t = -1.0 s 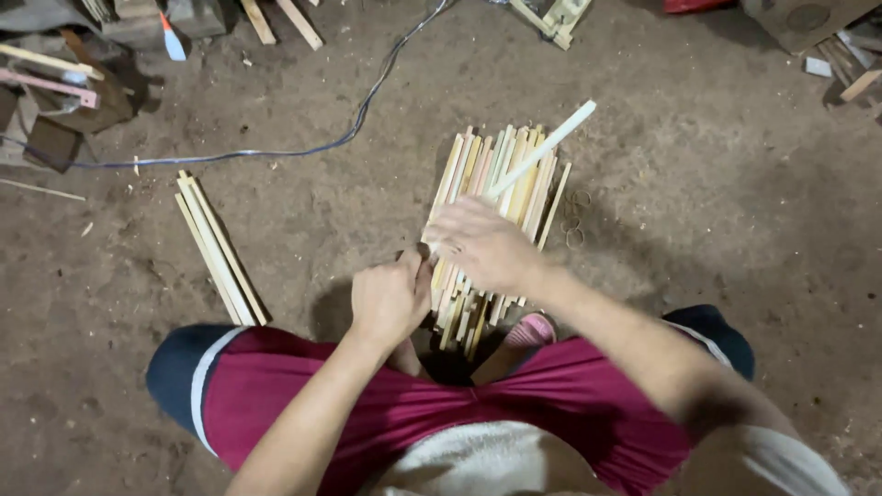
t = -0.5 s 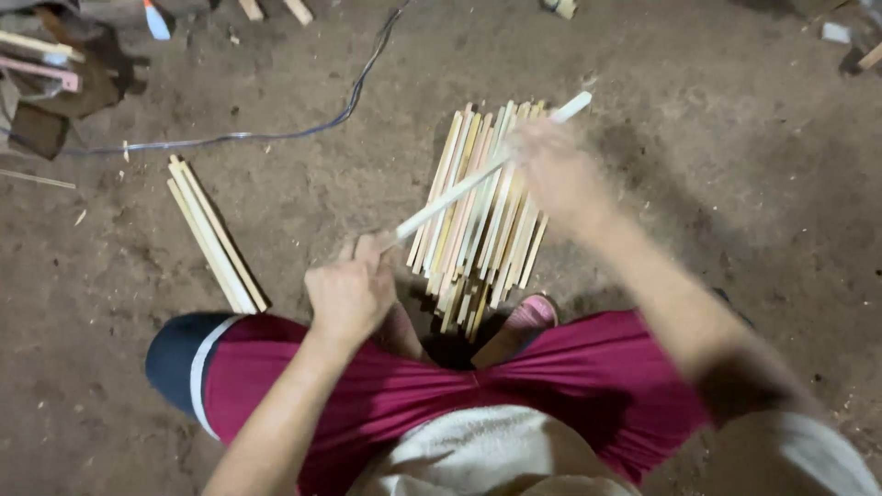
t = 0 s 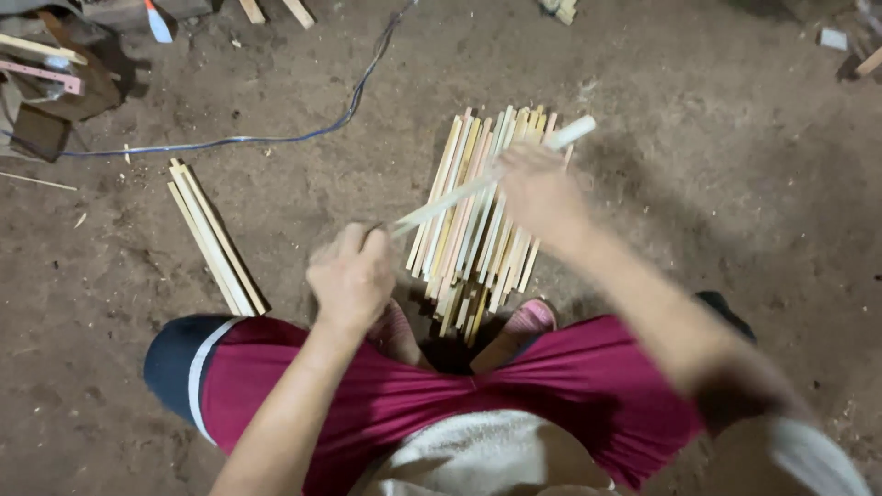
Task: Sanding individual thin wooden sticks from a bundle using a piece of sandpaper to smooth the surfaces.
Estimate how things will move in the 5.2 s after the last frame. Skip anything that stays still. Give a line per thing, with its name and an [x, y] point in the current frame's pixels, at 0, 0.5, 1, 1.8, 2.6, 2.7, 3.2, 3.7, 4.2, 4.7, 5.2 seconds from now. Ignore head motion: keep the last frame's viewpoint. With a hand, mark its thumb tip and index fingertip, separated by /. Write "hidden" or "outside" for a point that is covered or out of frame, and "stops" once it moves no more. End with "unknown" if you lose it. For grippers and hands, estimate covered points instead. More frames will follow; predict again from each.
thin pale wooden stick: [482, 180] [387, 121] [483, 196] [503, 185] [508, 179] [499, 188] [484, 197] [490, 186] [483, 200] [511, 177] [497, 177]
half-round piece of sandpaper: [480, 200] [498, 184] [488, 175] hidden hidden hidden [545, 148] [537, 157] [529, 166] [462, 243] [493, 169]
left hand: [378, 242]/[382, 247] [339, 167]/[285, 121] [463, 212]/[476, 234] [444, 272]/[445, 292] [433, 267]/[413, 267] [429, 268]/[407, 267] [413, 269]/[394, 266] [417, 264]/[396, 265] [399, 252]/[389, 243] [433, 250]/[448, 270] [437, 248]/[447, 277]
right hand: [503, 182]/[501, 168] [479, 193]/[482, 193] [521, 140]/[502, 155] [499, 178]/[507, 175] [479, 205]/[479, 190] [465, 222]/[462, 209] [538, 156]/[538, 137] [512, 177]/[511, 163] [520, 181]/[526, 176] [461, 222]/[439, 207] [478, 206]/[464, 195]

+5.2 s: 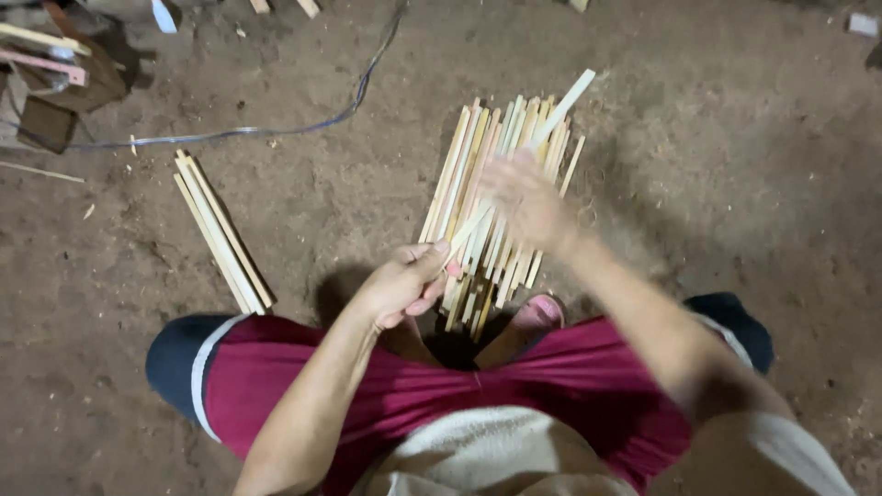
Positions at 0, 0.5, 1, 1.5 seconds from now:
thin pale wooden stick: [510, 174] [475, 194] [213, 200] [186, 233]
half-round piece of sandpaper: [506, 165] [538, 92] [314, 237] [313, 250]
left hand: [448, 246]/[458, 276] [410, 253]/[420, 277] [241, 262]/[246, 266] [224, 288]/[218, 293]
right hand: [490, 203]/[476, 192] [529, 101]/[535, 79] [303, 218]/[313, 223] [306, 242]/[310, 240]

